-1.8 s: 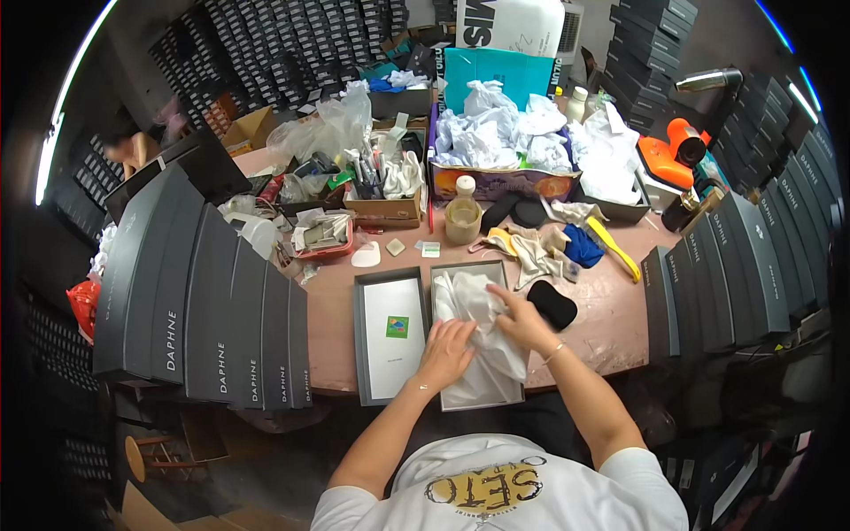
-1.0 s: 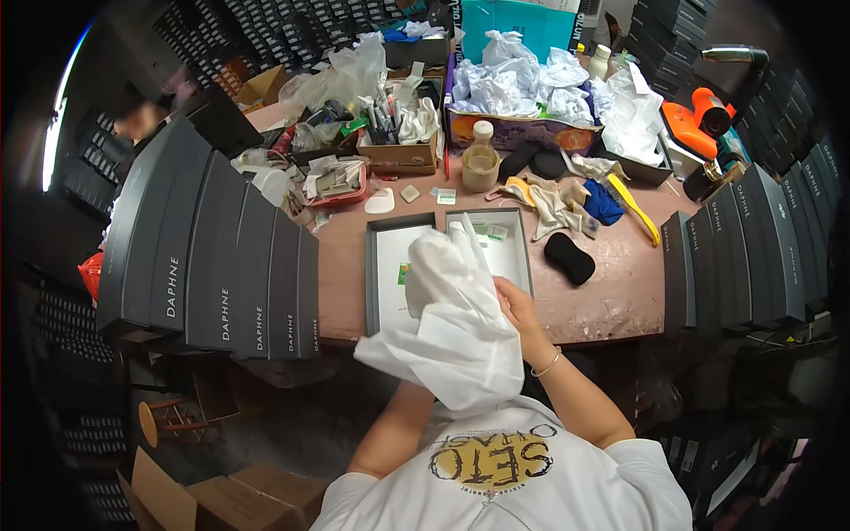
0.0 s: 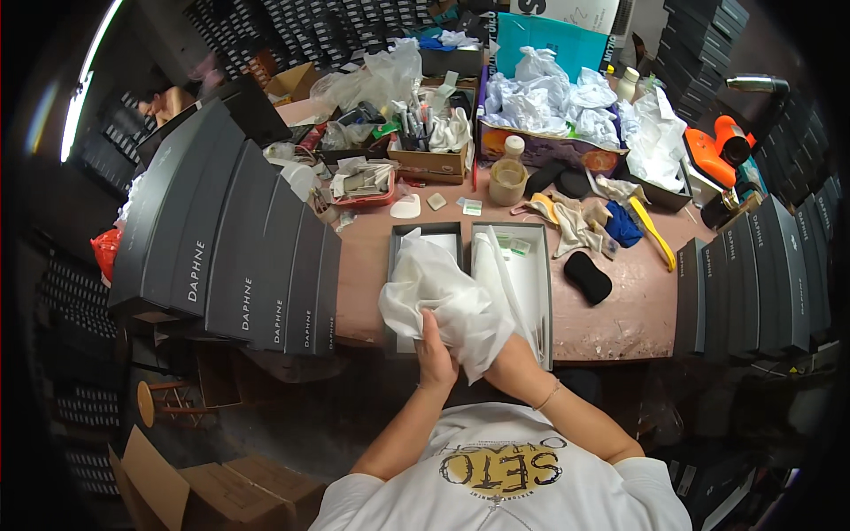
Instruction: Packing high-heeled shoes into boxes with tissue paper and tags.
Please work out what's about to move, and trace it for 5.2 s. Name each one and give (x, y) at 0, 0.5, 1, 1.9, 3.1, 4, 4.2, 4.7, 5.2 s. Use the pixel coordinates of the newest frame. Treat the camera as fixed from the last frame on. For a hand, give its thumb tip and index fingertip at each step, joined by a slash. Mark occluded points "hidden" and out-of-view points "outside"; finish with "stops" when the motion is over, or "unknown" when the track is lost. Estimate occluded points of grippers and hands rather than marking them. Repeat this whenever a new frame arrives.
white fabric dust bag: (445, 303) (494, 262) (427, 222) (430, 266) stops
white slingback high-heeled shoe: hidden hidden (532, 297) (467, 334) (458, 376) (460, 376) (463, 376) (469, 382) (473, 381)
crumpled white tissue wad: hidden hidden (555, 304) (478, 337) (514, 265) stops
left hand: (417, 309)/(427, 294) (403, 207)/(419, 198) (393, 250)/(381, 239) (470, 366)/(454, 330) (423, 323)/(425, 309) (437, 322)/(443, 311) (436, 319)/(445, 309) (451, 325)/(455, 312) (454, 329)/(452, 307)
right hand: (473, 359)/(473, 329) (539, 337)/(538, 296) (574, 338)/(567, 320) (500, 333)/(501, 324) (439, 392)/(437, 375) (436, 359)/(448, 359) (436, 360)/(440, 351) (446, 370)/(458, 345) (479, 399)/(465, 376)

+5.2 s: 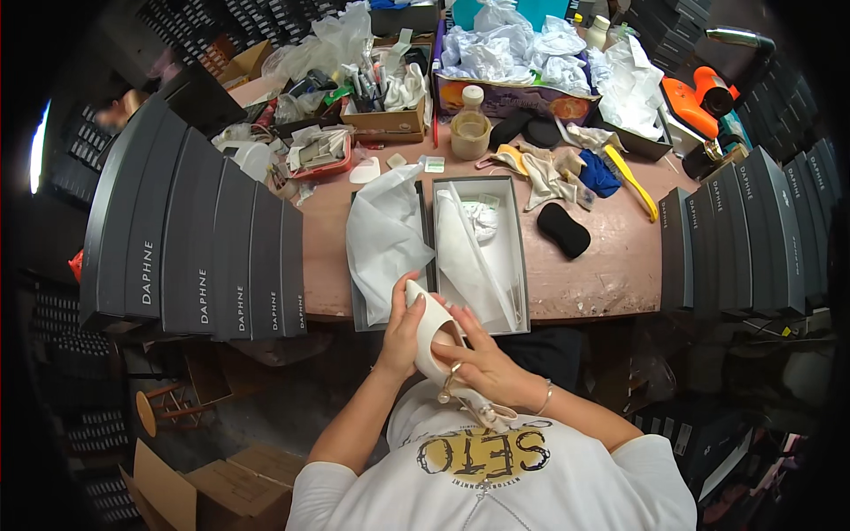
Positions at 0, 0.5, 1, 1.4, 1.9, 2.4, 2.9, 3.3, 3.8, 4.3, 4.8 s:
white slingback high-heeled shoe: (445, 349) (445, 353) (428, 308) (426, 313) (431, 302) (446, 294) (380, 283) (388, 284) (413, 284) (410, 228) (400, 201)
crumpled white tissue wad: (481, 222) (481, 222) (482, 223) (466, 229) (433, 304) (451, 270) hidden hidden hidden hidden hidden
left hand: (419, 295)/(416, 272) (423, 298)/(421, 276) (422, 320)/(446, 320) (432, 338)/(420, 307) (439, 333)/(412, 289) (445, 320)/(424, 284) (381, 277)/(420, 254) (388, 276)/(431, 260) (355, 319)/(426, 295) (402, 263)/(428, 262) (389, 236)/(417, 233)
right hand: (453, 369)/(436, 345) (429, 393)/(433, 356) (482, 218)/(479, 211) (467, 248)/(459, 221) (446, 325)/(436, 304) (442, 282)/(444, 228) (439, 371)/(432, 332) (440, 364)/(439, 350) (451, 340)/(445, 333) (532, 171)/(539, 164) (538, 176)/(534, 167)

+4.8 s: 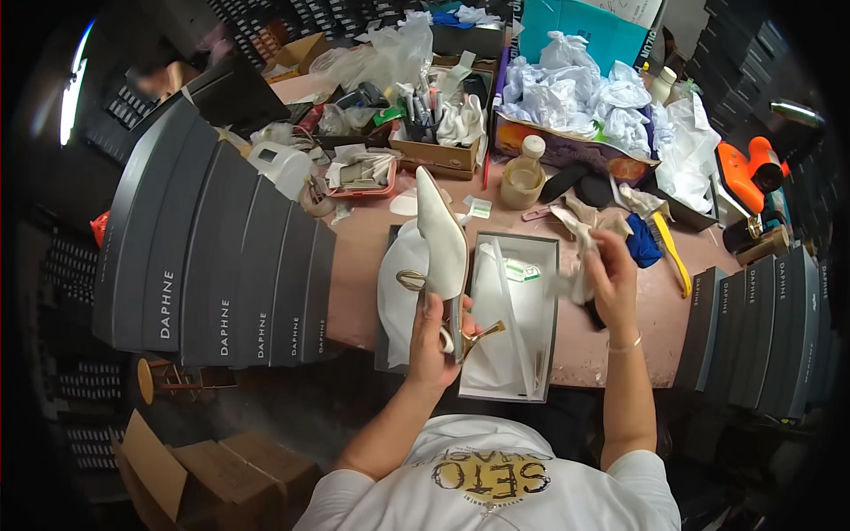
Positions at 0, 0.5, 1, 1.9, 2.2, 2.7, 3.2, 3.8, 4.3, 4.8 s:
white slingback high-heeled shoe: (444, 259) (442, 284) (418, 284) (390, 306) (392, 317) (413, 328) (421, 332) (405, 300) (406, 294) (421, 309)
off-white wiping cloth: (583, 263) (467, 364) (438, 404) (454, 382) (445, 409) (420, 406) (416, 381) (576, 290) (585, 263) (585, 263)
left hand: (428, 295)/(456, 293) (431, 331)/(445, 314) (402, 325)/(431, 318) (377, 334)/(404, 328) (377, 352)/(417, 322) (389, 367)/(432, 343) (398, 367)/(437, 348) (381, 313)/(424, 302) (382, 300)/(422, 291) (405, 313)/(447, 314)
right hand: (588, 253)/(585, 241) (476, 391)/(463, 372) (460, 421)/(444, 403) (461, 408)/(442, 394) (464, 428)/(447, 415) (448, 429)/(430, 410) (435, 418)/(417, 398) (578, 281)/(571, 255) (436, 394)/(436, 356) (419, 398)/(424, 356)

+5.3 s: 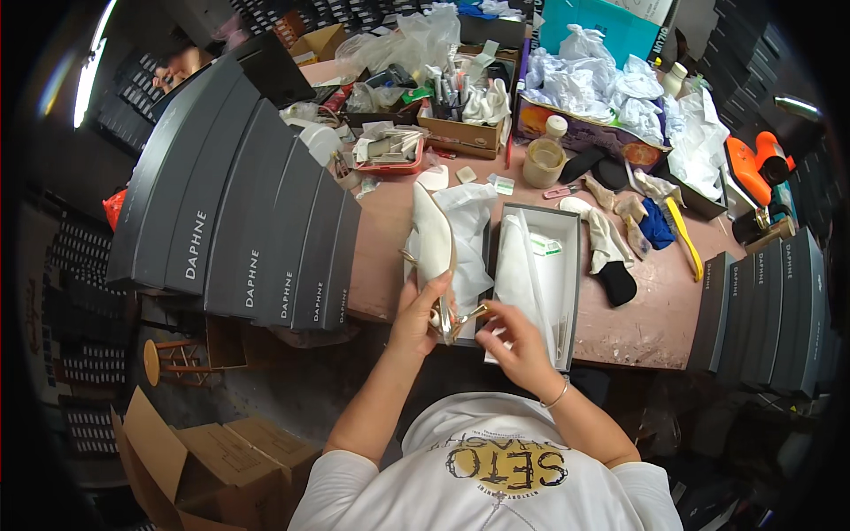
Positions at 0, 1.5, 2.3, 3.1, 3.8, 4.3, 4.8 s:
white slingback high-heeled shoe: (434, 259) (471, 223) stops
white fabric dust bag: (521, 276) (499, 349) (465, 343) (517, 260) (565, 248) (548, 264) (548, 264)
white slingback high-heeled shoe: hidden hidden hidden (630, 329) (558, 361) (522, 325) (496, 310)
left hand: (443, 273)/(437, 263) (433, 322)/(453, 327) (416, 327)/(435, 324) (514, 332)/(494, 300) (558, 346)/(573, 345) (508, 316)/(533, 325) (482, 303)/(502, 305)
right hand: (484, 334)/(487, 304) (545, 344)/(540, 299) (514, 372)/(512, 345) (630, 361)/(649, 337) (582, 336)/(596, 308) (523, 329)/(520, 317) (513, 338)/(520, 307)

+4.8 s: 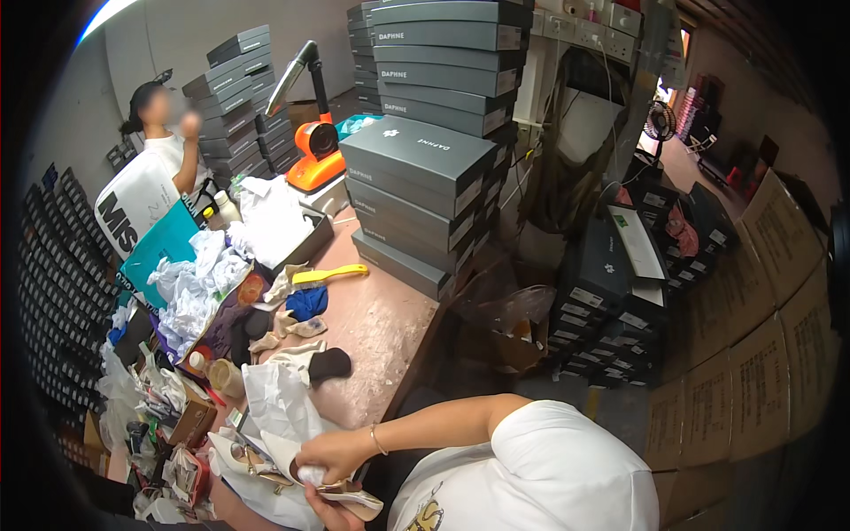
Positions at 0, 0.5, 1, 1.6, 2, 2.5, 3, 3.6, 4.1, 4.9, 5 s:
white slingback high-heeled shoe: (312, 475) (322, 519) (326, 484) (352, 505) (357, 524) outside (358, 515) (315, 506) (318, 501) (315, 492) (318, 493)
crumpled white tissue wad: (311, 474) hidden hidden hidden hidden hidden (328, 480) (312, 510) (316, 510) hidden hidden
left hand: (300, 485)/(312, 468) (313, 517)/(328, 500) (320, 498)/(328, 470) (304, 509)/(310, 493) (319, 529)/(316, 512) outside/(312, 530) (352, 519)/(348, 506) (332, 515)/(313, 500) (313, 511)/(320, 493) (269, 496)/(277, 473) (273, 499)/(280, 478)
right hand: (321, 478)/(301, 463) (303, 455)/(298, 453) (318, 488)/(321, 482) (352, 523)/(353, 512) outside outside (324, 479)/(314, 478) (325, 507)/(309, 501) (325, 509)/(318, 499) (300, 505)/(311, 487) (297, 506)/(314, 491)

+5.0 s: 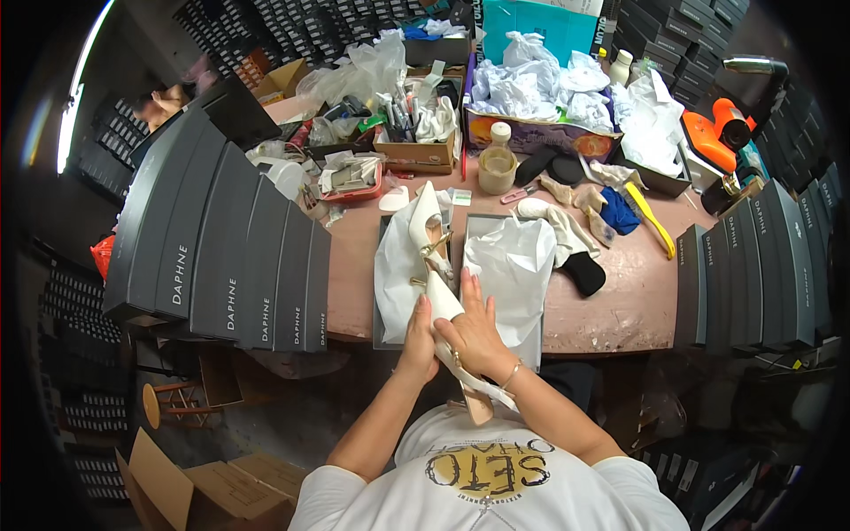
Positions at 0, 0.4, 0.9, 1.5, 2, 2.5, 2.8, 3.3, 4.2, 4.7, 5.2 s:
off-white wiping cloth: (564, 231) (564, 231) (564, 231) (564, 231) (564, 231) (564, 231) (564, 231) (564, 231) (579, 245) (461, 364) (452, 349)
white slingback high-heeled shoe: (454, 336) (446, 338) (435, 341) (426, 328) (438, 322) (411, 316) (433, 312) (430, 312) (451, 261) (457, 286) (449, 298)
crumpled white tissue wad: hidden hidden hidden (428, 337) (439, 314) hidden hidden hidden hidden hidden hidden
left hand: (418, 294)/(442, 286) (400, 300)/(425, 289) (393, 307)/(419, 293) (387, 309)/(429, 305) (419, 324)/(454, 321) (409, 325)/(434, 319) (417, 325)/(452, 322) (402, 324)/(450, 327) (429, 271)/(471, 284) (435, 301)/(475, 324) (425, 305)/(463, 323)
right hand: (430, 326)/(449, 325) (416, 321)/(436, 331) (412, 325)/(425, 337) (455, 352)/(446, 323) (448, 319)/(452, 283) (470, 338)/(463, 290) (463, 382)/(460, 365) (472, 376)/(468, 360) (585, 233)/(582, 224) (481, 381)/(465, 357) (475, 379)/(458, 354)

